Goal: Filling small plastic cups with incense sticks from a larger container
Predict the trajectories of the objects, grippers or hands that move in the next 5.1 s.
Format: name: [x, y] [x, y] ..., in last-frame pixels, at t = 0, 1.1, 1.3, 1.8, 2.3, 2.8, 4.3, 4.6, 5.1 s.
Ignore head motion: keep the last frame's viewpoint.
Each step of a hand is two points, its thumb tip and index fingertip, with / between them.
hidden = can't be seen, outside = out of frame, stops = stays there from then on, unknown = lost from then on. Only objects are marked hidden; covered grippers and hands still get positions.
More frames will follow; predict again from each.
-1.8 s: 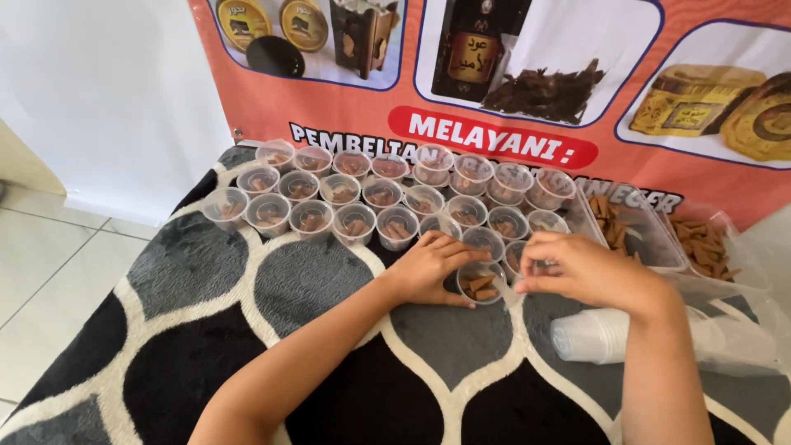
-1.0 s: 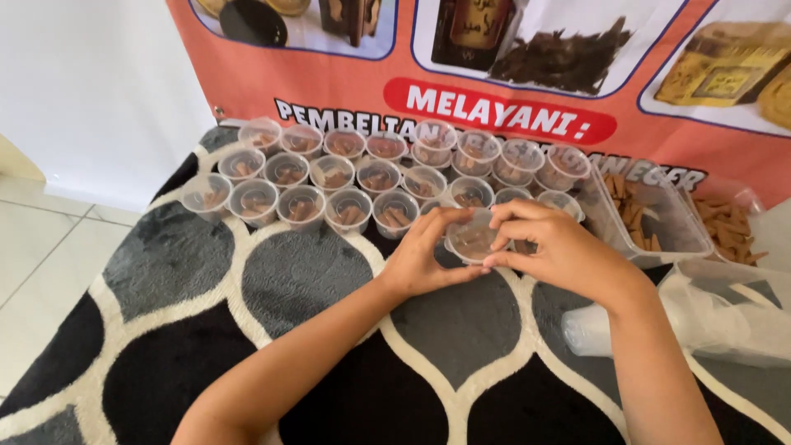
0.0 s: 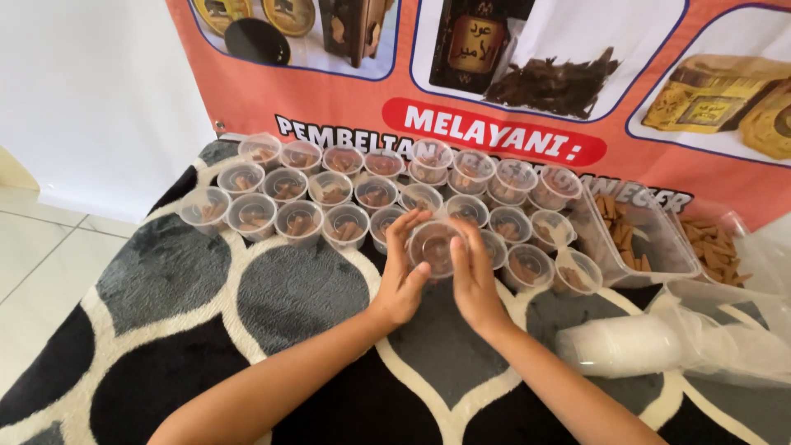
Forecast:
small clear plastic cup of incense cones: [434, 252] [439, 267] [440, 267] [444, 273] [460, 261] [436, 264] [443, 275] [441, 273] [457, 258]
clear round plastic lid: [434, 248] [439, 263] [440, 264] [444, 270] [461, 260] [436, 264] [443, 271] [441, 270] [458, 258]
left hand: [427, 263]/[420, 213] [442, 246]/[446, 242] [444, 245]/[448, 242] [448, 251]/[453, 242] [458, 262]/[442, 225] [438, 249]/[435, 227] [455, 256]/[454, 241] [452, 259]/[453, 239] [460, 267]/[444, 225]
right hand: [458, 239]/[446, 221] [452, 250]/[441, 239] [451, 249]/[441, 242] [459, 251]/[447, 241] [486, 256]/[481, 231] [449, 261]/[453, 240] [456, 261]/[449, 245] [459, 262]/[450, 245] [482, 257]/[479, 231]

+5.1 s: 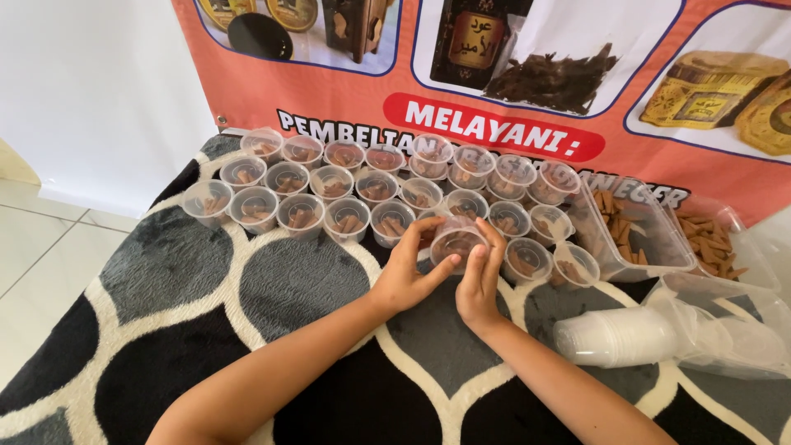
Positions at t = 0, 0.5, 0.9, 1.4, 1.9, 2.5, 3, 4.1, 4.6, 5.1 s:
small clear plastic cup of incense cones: [456, 250] [433, 250] [438, 262] [439, 264] [440, 264] [452, 258] [435, 250] [441, 262] [456, 254] [444, 252]
clear round plastic lid: [457, 250] [433, 250] [438, 259] [439, 261] [441, 262] [454, 258] [435, 248] [441, 258] [456, 253] [444, 251]
left hand: [459, 258]/[444, 217] [431, 240]/[434, 216] [443, 248]/[449, 228] [446, 249]/[451, 232] [445, 246]/[453, 234] [457, 262]/[448, 216] [428, 244]/[424, 215] [441, 244]/[448, 227] [448, 251]/[446, 211] [434, 242]/[443, 215]
right hand: [481, 249]/[478, 223] [446, 254]/[453, 234] [450, 256]/[451, 232] [450, 257]/[447, 234] [449, 253]/[443, 240] [467, 253]/[464, 227] [446, 257]/[457, 232] [451, 256]/[457, 233] [461, 252]/[473, 228] [448, 252]/[465, 231]

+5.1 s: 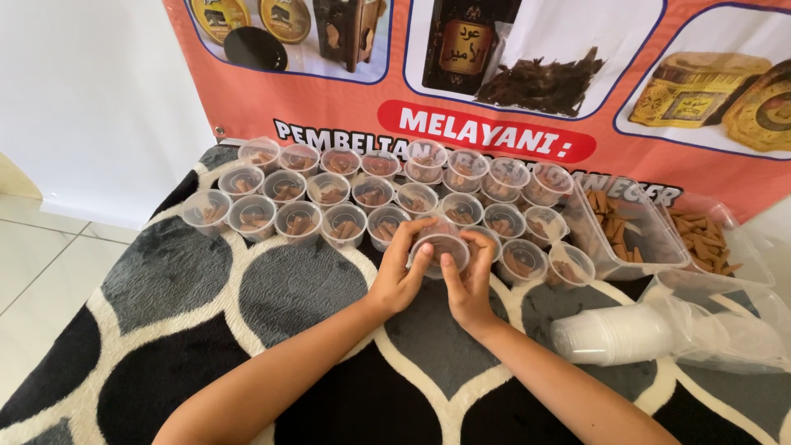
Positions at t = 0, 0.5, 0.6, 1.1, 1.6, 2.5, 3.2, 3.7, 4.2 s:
left hand: [428, 245]/[437, 218] [430, 246]/[441, 226] [431, 246]/[441, 226] [432, 242]/[442, 226] [433, 247]/[428, 217] [425, 239]/[431, 213] [435, 246]/[443, 226] [440, 245]/[448, 233] [436, 251]/[445, 239]
right hand: [442, 254]/[459, 234] [445, 255]/[447, 228] [445, 255]/[446, 228] [444, 254]/[441, 225] [450, 257]/[447, 227] [431, 260]/[454, 226] [445, 255]/[448, 226] [442, 258]/[444, 235] [442, 266]/[442, 243]

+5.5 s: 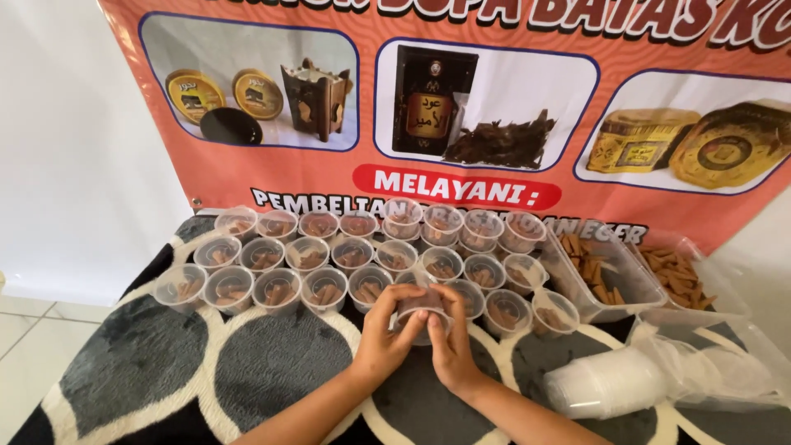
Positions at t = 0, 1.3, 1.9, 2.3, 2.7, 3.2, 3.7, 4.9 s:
small clear plastic cup of incense cones: [420, 319] [438, 312] [429, 312] [431, 317] [423, 314] [428, 315] stops
clear round plastic lid: [420, 324] [438, 310] [429, 311] [431, 316] [423, 313] [429, 315] stops
left hand: [425, 310]/[423, 292] [442, 325]/[430, 279] [414, 304]/[421, 282] [421, 311]/[425, 288] [418, 309]/[418, 280] [427, 311]/[423, 284] [433, 315]/[427, 280] [428, 310]/[418, 285]
right hand: [434, 313]/[430, 288] [459, 301]/[442, 290] [448, 307]/[438, 284] [441, 312]/[442, 293] [443, 309]/[433, 278] [436, 310]/[432, 282] [446, 311]/[440, 280] [438, 313]/[437, 284]

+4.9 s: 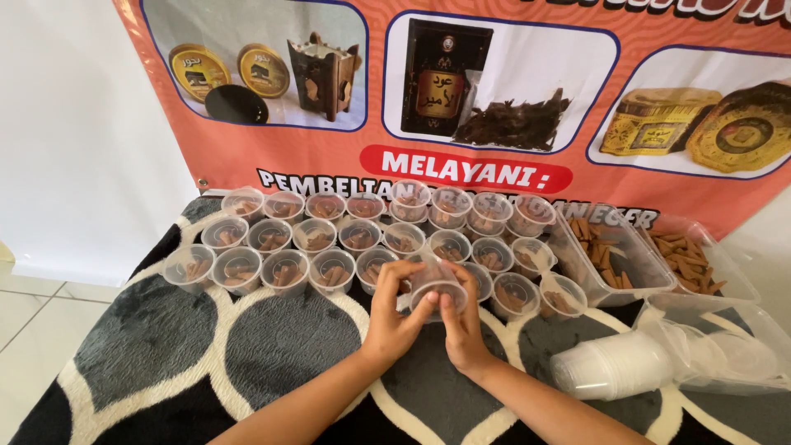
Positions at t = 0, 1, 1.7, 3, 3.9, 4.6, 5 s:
left hand: [433, 291]/[423, 267] [416, 296]/[419, 271] [431, 295]/[428, 285] [427, 291]/[423, 276] [430, 297]/[425, 282] [437, 297]/[434, 275] [438, 302]/[434, 263]
right hand: [444, 295]/[443, 266] [428, 308]/[431, 289] [444, 303]/[445, 313] [457, 294]/[431, 275] [447, 303]/[432, 288] [457, 302]/[443, 279] [460, 302]/[450, 277]

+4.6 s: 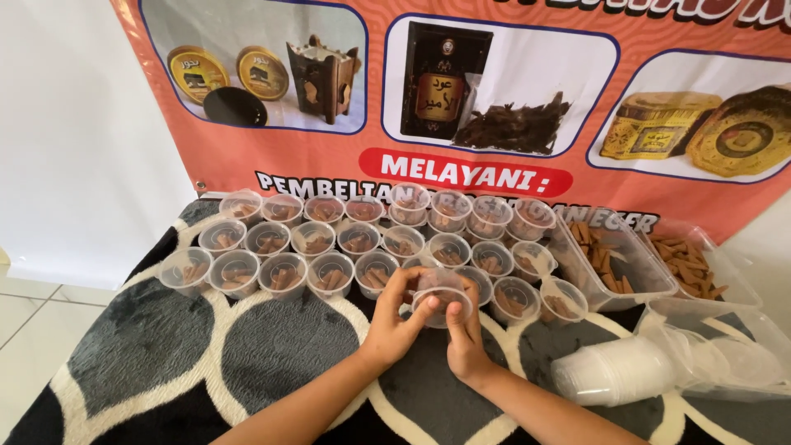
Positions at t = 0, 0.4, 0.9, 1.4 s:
small clear plastic cup of incense cones: [441, 303] [447, 298] [422, 300] [426, 304]
clear round plastic lid: [441, 307] [447, 302] [422, 304] [426, 305]
left hand: [436, 299]/[433, 276] [437, 303]/[433, 264] [414, 297]/[422, 271] [421, 296]/[425, 272]
right hand: [456, 304]/[442, 281] [459, 304]/[449, 278] [429, 311]/[428, 280] [437, 304]/[427, 287]

